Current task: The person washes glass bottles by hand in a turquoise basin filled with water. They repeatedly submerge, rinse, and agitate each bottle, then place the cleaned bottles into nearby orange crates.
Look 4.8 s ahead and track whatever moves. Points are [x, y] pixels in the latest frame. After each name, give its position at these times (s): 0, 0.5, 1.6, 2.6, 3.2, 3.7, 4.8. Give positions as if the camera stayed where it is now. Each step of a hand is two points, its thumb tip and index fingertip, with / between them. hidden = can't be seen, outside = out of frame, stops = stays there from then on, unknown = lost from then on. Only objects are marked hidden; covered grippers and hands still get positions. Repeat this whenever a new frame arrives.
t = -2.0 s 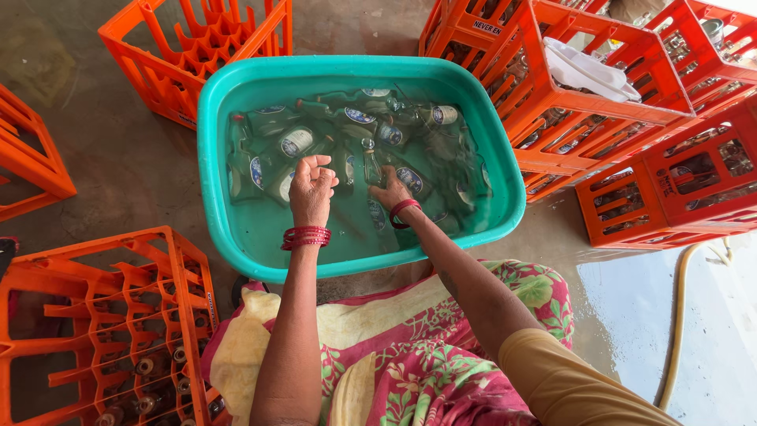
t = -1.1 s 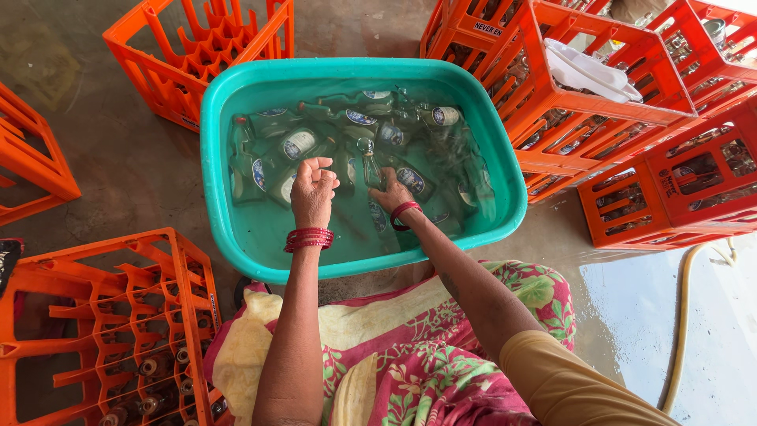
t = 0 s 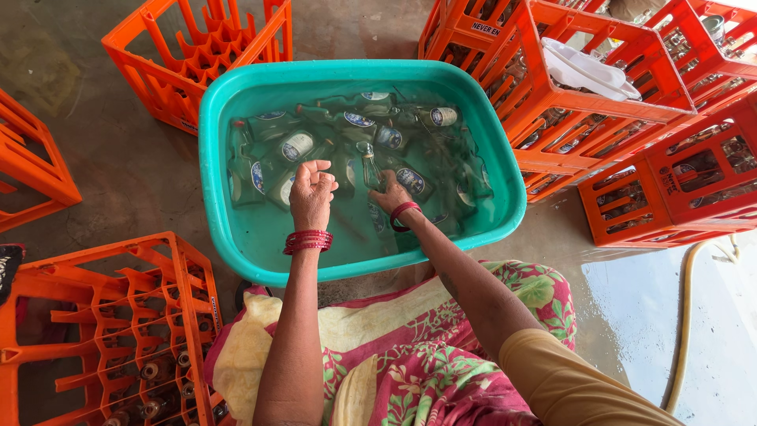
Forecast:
clear glass bottle with blue label: [373, 173] [372, 176] [376, 178] [410, 105] [406, 130] [441, 173] [484, 185]
left hand: [328, 174]/[327, 165] [329, 175]/[328, 166] [314, 169]/[312, 160] [301, 170]/[299, 161] [299, 165]/[297, 156] stops
right hand: [369, 192]/[382, 173] [372, 194]/[387, 182] [372, 196]/[386, 186] [418, 92]/[411, 86] [410, 116]/[404, 124] [430, 162]/[434, 147] [470, 190]/[465, 165]

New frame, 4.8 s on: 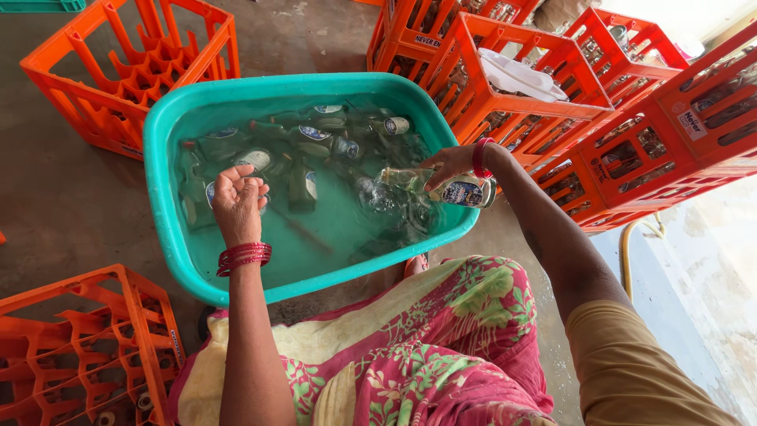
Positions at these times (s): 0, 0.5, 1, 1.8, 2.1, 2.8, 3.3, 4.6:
clear glass bottle with blue label: [440, 186] [440, 178] [438, 170] [439, 162] [437, 160] [433, 153] [427, 149] [389, 150]
left hand: [253, 179]/[251, 171] [253, 179]/[250, 170] [252, 177]/[249, 168] [251, 174]/[249, 167] [251, 175]/[250, 167] [256, 172]/[256, 163] [256, 171]/[254, 162] [323, 170]/[343, 168]
right hand: [428, 192]/[420, 169] [429, 183]/[422, 160] [425, 176]/[417, 155] [422, 167]/[415, 149] [420, 164]/[410, 148] [417, 159]/[406, 140] [413, 156]/[404, 141] [380, 184]/[351, 151]

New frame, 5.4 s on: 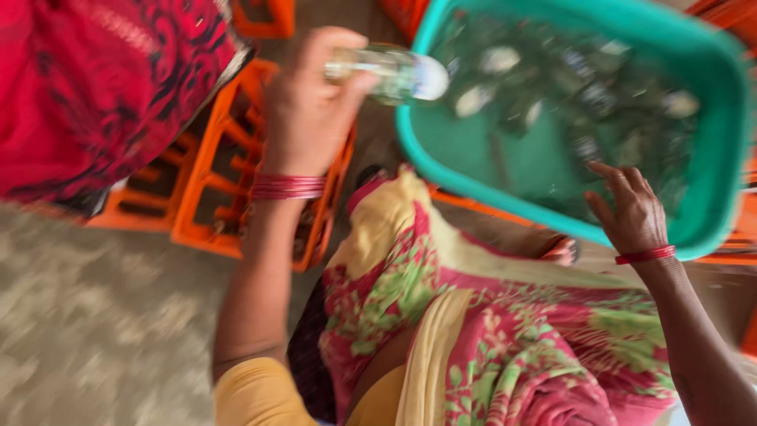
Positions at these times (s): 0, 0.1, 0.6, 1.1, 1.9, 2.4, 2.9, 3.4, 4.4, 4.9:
clear glass bottle with blue label: [388, 75] [307, 105] [230, 179] [253, 192] hidden hidden hidden hidden hidden hidden
clear glass bottle with blue label: [582, 142] [582, 142] [582, 142] [582, 142] [573, 168] [553, 163] [539, 151] [540, 154] [525, 144] [539, 164]
left hand: [366, 74]/[351, 43] [292, 98]/[274, 72] [218, 184]/[201, 172] [247, 190]/[243, 177] [333, 131]/[331, 115] [534, 149]/[522, 134] [518, 136]/[507, 127] [527, 130]/[524, 117] [496, 107]/[487, 101] [527, 103]/[518, 115]
right hand: [587, 196]/[593, 164] [572, 196]/[574, 175] [567, 198]/[557, 194] [571, 229]/[563, 223] [545, 181]/[560, 163] [524, 192]/[543, 170] [507, 168]/[522, 151] [535, 157]/[535, 156] [502, 176]/[524, 148] [509, 181]/[500, 153]

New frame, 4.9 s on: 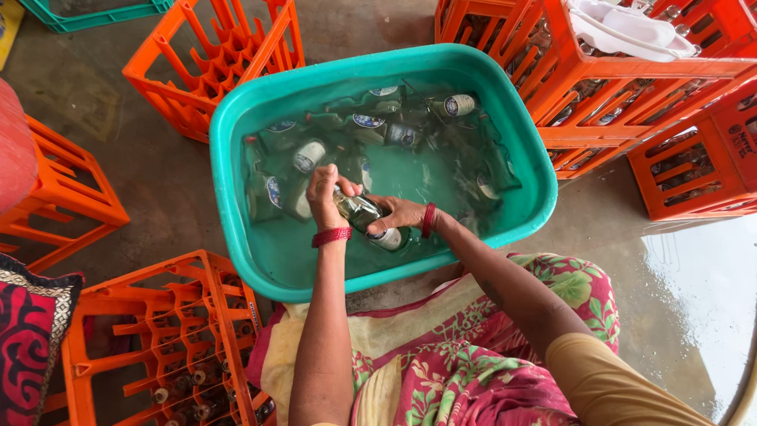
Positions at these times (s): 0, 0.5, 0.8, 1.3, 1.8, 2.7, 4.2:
clear glass bottle with blue label: [368, 218] [364, 201] [371, 197] [380, 185] [416, 149] [462, 210] [457, 210]
left hand: [330, 167]/[335, 177] [337, 183]/[330, 186] [351, 176]/[344, 180] [354, 157]/[351, 154] [329, 169]/[330, 161] [334, 160]/[330, 153] [391, 200]/[396, 192]
right hand: [369, 232]/[353, 206] [362, 218]/[368, 189] [373, 210]/[377, 190] [388, 212]/[391, 178] [420, 169]/[429, 133] [462, 227]/[459, 188] [460, 230]/[458, 195]

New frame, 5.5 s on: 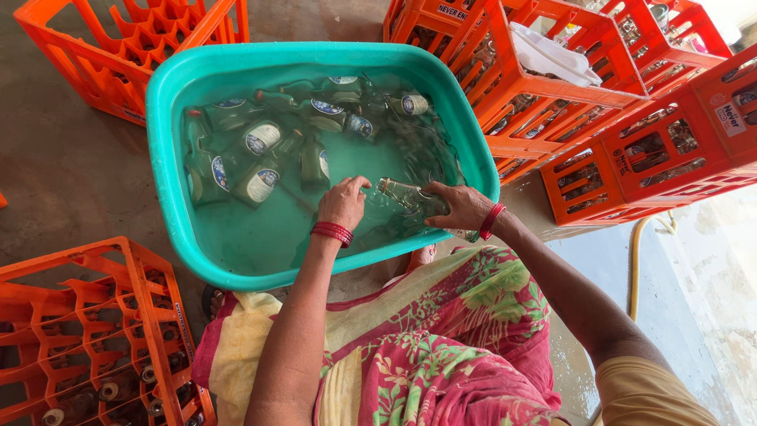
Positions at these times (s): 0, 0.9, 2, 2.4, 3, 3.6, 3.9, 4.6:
clear glass bottle with blue label: [426, 205] [426, 205] [439, 161] [438, 144] [381, 166] [366, 185] [361, 188] [374, 187]
left hand: [361, 193]/[366, 184] [363, 194]/[366, 185] [365, 194]/[369, 186] [364, 193]/[370, 185] [358, 208]/[354, 192] [329, 188]/[317, 164] [331, 190]/[326, 162] [361, 188]/[346, 182]
right hand: [429, 223]/[426, 192] [429, 223]/[425, 193] [455, 183]/[441, 144] [461, 163]/[437, 125] [384, 191]/[385, 162] [372, 201]/[370, 171] [372, 204]/[362, 177] [377, 200]/[367, 176]

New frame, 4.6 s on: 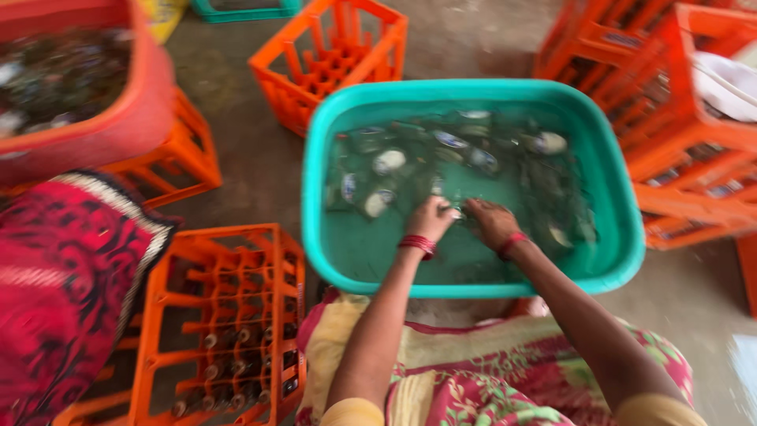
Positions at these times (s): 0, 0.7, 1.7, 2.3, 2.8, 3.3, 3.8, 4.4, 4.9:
clear glass bottle with blue label: [471, 214] [471, 210] [464, 214] [460, 210] [461, 211] [497, 192] [524, 135] [525, 188] [567, 235]
left hand: [456, 212]/[444, 204] [457, 211]/[447, 205] [443, 204]/[438, 202] [446, 219]/[446, 200] [444, 218]/[446, 193] [450, 214]/[450, 195] [433, 214]/[430, 195] [434, 210]/[432, 193] [434, 208]/[432, 191]
right hand: [472, 227]/[466, 202] [480, 218]/[473, 197] [470, 226]/[467, 197] [467, 221]/[472, 201] [461, 229]/[462, 197] [489, 215]/[498, 185] [521, 142]/[527, 130] [519, 203]/[518, 167] [557, 248]/[553, 219]

